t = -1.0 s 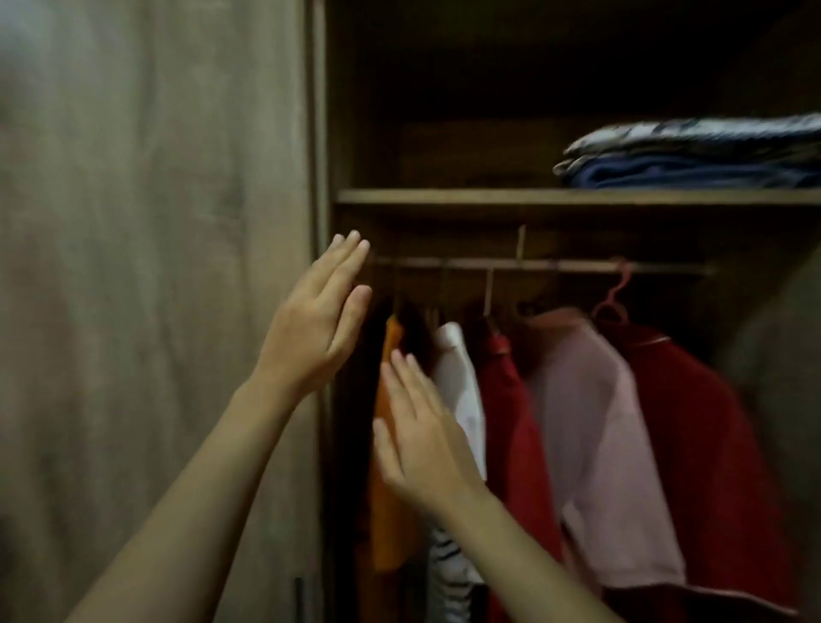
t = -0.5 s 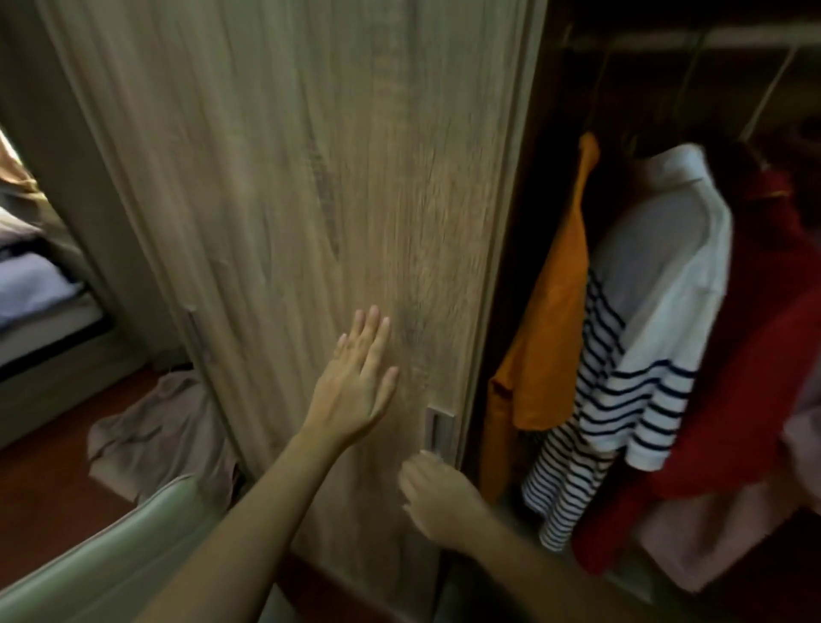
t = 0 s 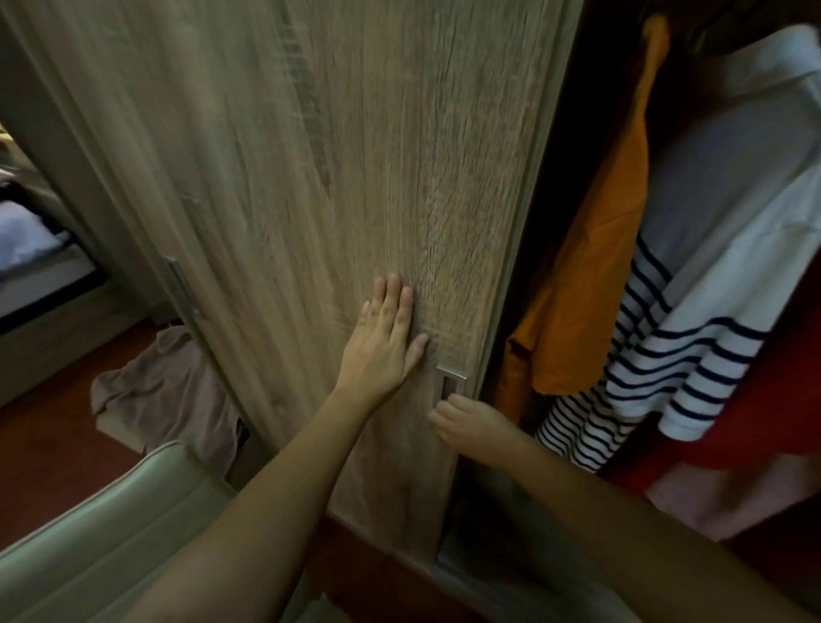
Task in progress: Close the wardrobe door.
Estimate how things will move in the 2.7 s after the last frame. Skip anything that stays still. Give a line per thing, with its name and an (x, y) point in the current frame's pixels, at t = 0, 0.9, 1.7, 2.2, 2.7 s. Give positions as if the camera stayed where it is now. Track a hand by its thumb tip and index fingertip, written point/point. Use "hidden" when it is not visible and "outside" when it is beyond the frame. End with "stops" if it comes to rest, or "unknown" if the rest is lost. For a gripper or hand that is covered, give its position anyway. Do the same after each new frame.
wooden sliding wardrobe door: (314, 238) (651, 348) outside outside hidden
left hand: (422, 331)/(399, 280) (619, 406)/(611, 350) outside outside outside
right hand: (476, 439)/(456, 424) (623, 521)/(615, 508) outside outside outside

